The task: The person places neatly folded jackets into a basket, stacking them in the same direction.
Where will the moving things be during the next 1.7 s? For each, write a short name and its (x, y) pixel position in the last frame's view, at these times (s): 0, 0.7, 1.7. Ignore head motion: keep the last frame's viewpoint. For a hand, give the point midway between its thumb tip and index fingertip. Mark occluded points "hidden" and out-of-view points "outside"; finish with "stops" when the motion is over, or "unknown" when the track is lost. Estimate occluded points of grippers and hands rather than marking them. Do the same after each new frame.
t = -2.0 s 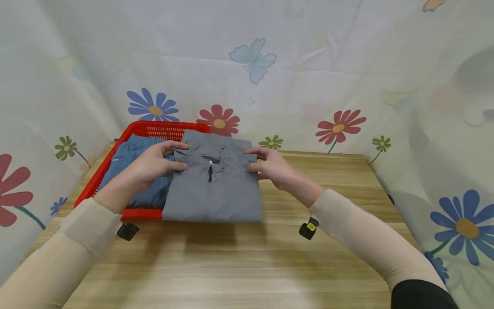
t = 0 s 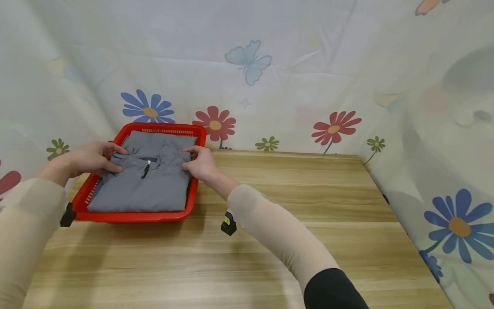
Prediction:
folded gray jacket: (146, 173) (148, 174) (157, 177)
left hand: (125, 162) (127, 167) (159, 165)
right hand: (179, 158) (182, 159) (207, 172)

